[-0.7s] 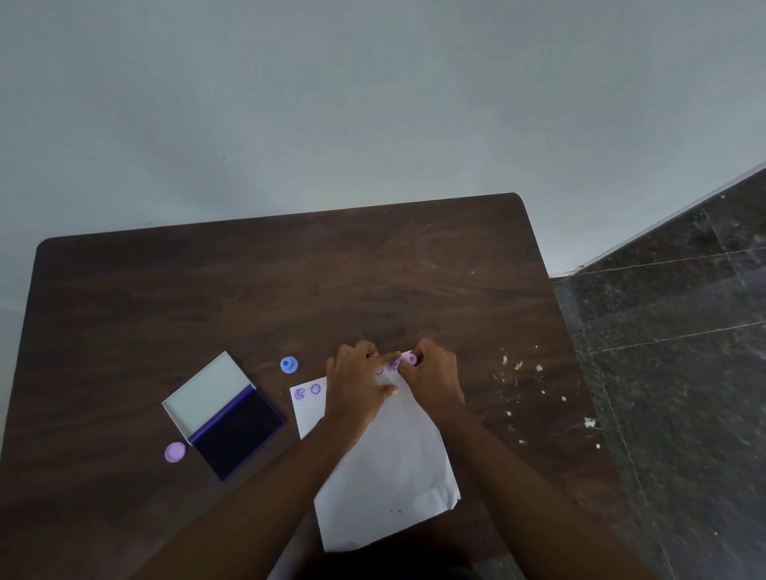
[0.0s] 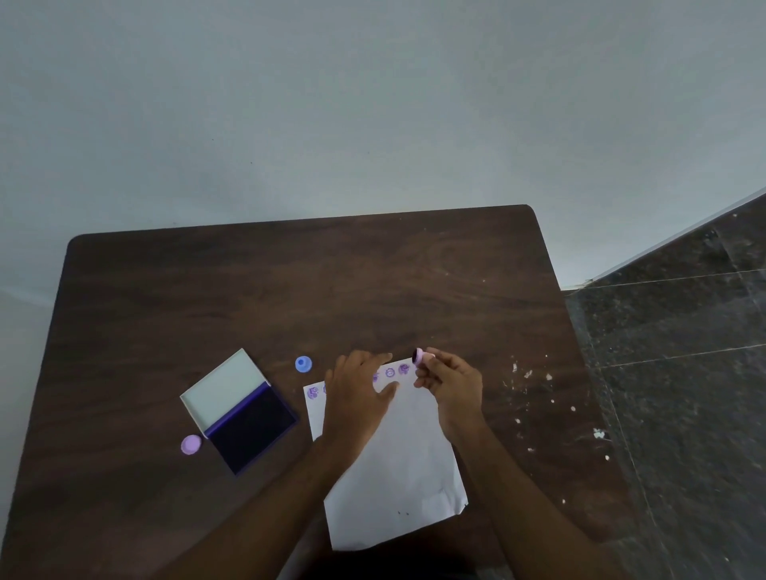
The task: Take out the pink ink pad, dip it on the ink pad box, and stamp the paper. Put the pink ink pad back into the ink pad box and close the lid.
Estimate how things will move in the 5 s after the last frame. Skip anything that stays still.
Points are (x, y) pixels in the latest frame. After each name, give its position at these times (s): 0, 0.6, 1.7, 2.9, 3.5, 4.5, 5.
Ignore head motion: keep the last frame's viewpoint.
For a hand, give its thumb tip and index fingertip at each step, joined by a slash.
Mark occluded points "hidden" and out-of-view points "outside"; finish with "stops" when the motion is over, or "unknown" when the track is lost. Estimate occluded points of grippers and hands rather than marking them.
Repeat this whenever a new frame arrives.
small pink stamp: (420, 356) (390, 346) (242, 389) (218, 416) (209, 415) (288, 354) (286, 354)
round pink stamp cap: (190, 445) (190, 445) (190, 445) (188, 441) (184, 428) hidden hidden
left hand: (400, 378)/(383, 355) (340, 373)/(346, 367) (197, 460)/(173, 436) (200, 454)/(185, 425) (190, 441)/(178, 417) (222, 416)/(211, 392) (211, 415)/(203, 393)
right hand: (427, 356)/(422, 353) (394, 352)/(381, 350) (241, 395)/(221, 398) (210, 413)/(206, 416) (197, 416)/(197, 411) (275, 355)/(288, 345) (274, 353)/(283, 354)

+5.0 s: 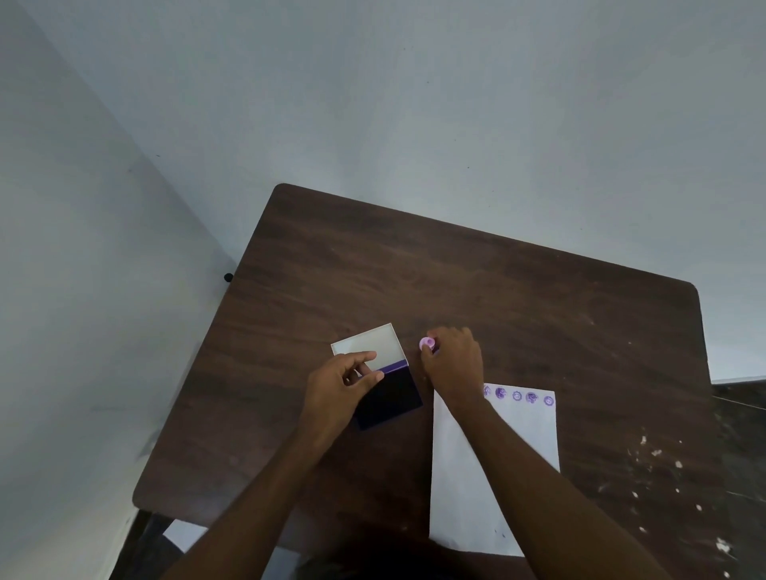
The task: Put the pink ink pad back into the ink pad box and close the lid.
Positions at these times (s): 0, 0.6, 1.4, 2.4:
purple ink pad box with hinged lid: (378, 374) (378, 374) (376, 386) (380, 398)
left hand: (378, 373)/(373, 351) (326, 368)/(328, 354) (325, 379)/(325, 363) (357, 406)/(339, 389)
right hand: (426, 339)/(430, 343) (417, 345)/(420, 331) (425, 352)/(409, 355) (406, 388)/(418, 386)

